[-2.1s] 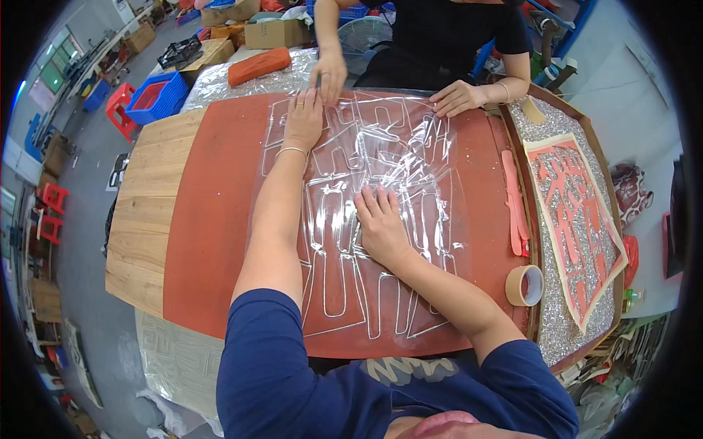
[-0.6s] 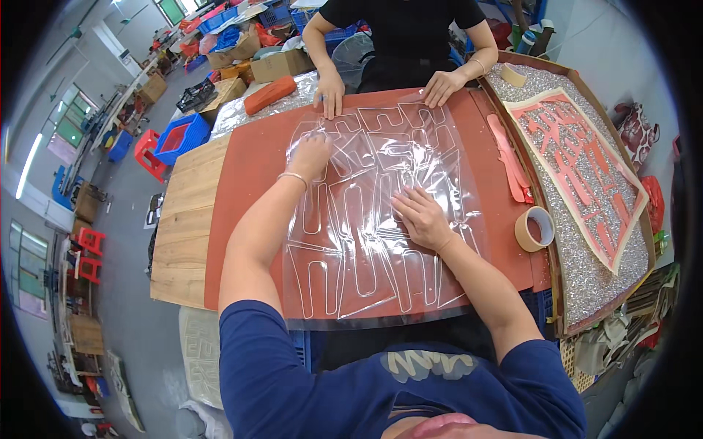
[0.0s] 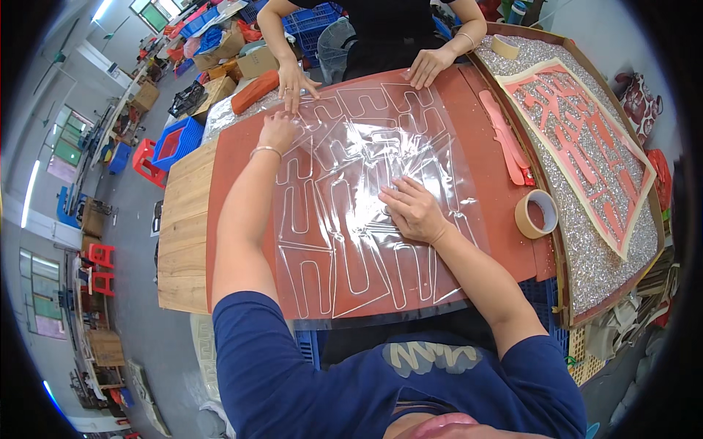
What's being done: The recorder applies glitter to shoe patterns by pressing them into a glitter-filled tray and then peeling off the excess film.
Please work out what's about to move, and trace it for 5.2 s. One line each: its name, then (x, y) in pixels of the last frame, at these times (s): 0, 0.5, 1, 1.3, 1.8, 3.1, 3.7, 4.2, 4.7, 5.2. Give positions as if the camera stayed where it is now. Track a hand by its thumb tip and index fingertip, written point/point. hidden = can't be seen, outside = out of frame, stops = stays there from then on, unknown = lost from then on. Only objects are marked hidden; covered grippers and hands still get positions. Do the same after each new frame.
clear plastic film: (371, 211) (366, 229) (363, 319) (369, 335) (373, 375) (313, 386) (248, 361) (229, 407) (142, 394) (163, 262)
left hand: (290, 132)/(288, 126) (287, 192)/(282, 185) (293, 354)/(287, 339) (296, 358)/(288, 348) (402, 385)/(395, 355) (197, 399)/(197, 383) (152, 407)/(150, 395) outside (58, 369)/(50, 358) (114, 172)/(81, 171)
right hand: (392, 208)/(383, 196) (422, 222)/(410, 212) (462, 378)/(450, 373) (461, 394)/(454, 387) (416, 385)/(405, 382) (455, 279)/(444, 258) (326, 416)/(310, 394) outside (220, 397)/(220, 394) (237, 273)/(240, 288)

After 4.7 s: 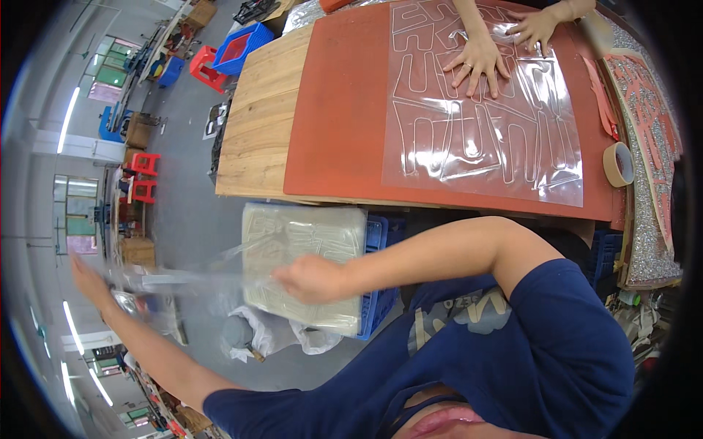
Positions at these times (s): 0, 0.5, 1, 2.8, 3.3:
clear plastic film: (181, 283) (263, 106) (243, 104) (329, 96) (329, 96)
pink cut-out stencil with taped border: (646, 137) (646, 137) (646, 137) (667, 154) hidden
left hand: (79, 265)/(72, 255) (202, 33)/(159, 32) (329, 178)/(326, 181) (414, 179)/(407, 177) (456, 262)/(448, 263)
right hand: (286, 287)/(285, 284) (330, 149)/(329, 167) (338, 152)/(338, 163) (667, 228)/(664, 234) unknown

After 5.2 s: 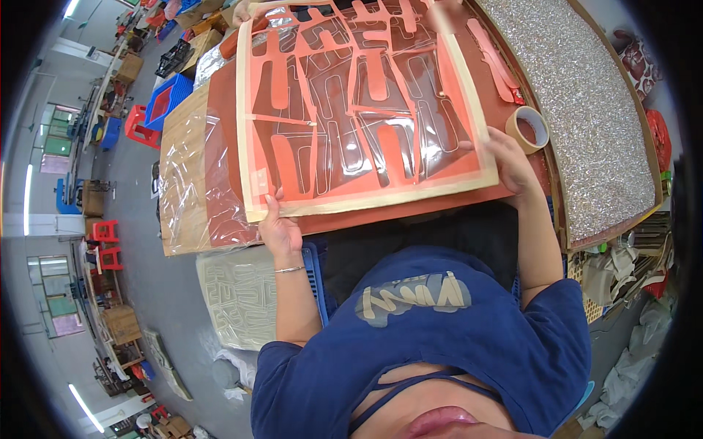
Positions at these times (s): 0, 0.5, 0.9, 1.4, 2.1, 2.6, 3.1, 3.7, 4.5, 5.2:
left hand: (267, 197)/(274, 189) (274, 201)/(276, 196) (271, 205)/(274, 203) (273, 212)/(276, 211) (274, 213)/(279, 215) stops
right hand: (487, 133)/(472, 130) (484, 148)/(487, 128) (486, 152)/(484, 141) (491, 161)/(487, 151) (494, 164)/(486, 156) (497, 165)/(491, 155) (495, 158)/(491, 148) (496, 161)/(493, 149) (502, 159)/(495, 148) (497, 160)/(491, 151)

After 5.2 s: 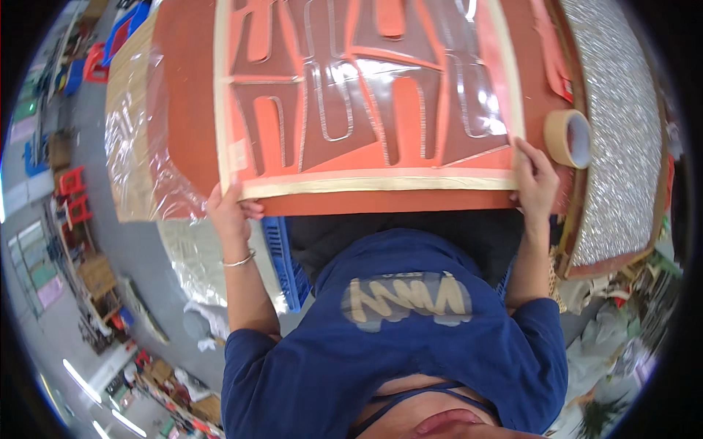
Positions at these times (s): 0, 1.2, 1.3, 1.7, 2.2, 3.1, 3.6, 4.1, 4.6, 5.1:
left hand: (235, 176)/(242, 178) (254, 162)/(259, 165) (254, 164)/(260, 167) (254, 164)/(261, 166) (254, 166)/(261, 167) (290, 94)/(248, 71) (315, 125)/(260, 91) (325, 142)/(276, 99) (325, 143)/(281, 99) (332, 159)/(301, 121)
right hand: (524, 157)/(519, 142) (271, 91)/(276, 79) (279, 90)/(283, 91) (286, 83)/(289, 83) (287, 87)/(289, 82) (295, 185)/(283, 152) (425, 95)/(431, 64) (418, 82)/(420, 75) (427, 75)/(426, 69) (418, 108)/(423, 101)

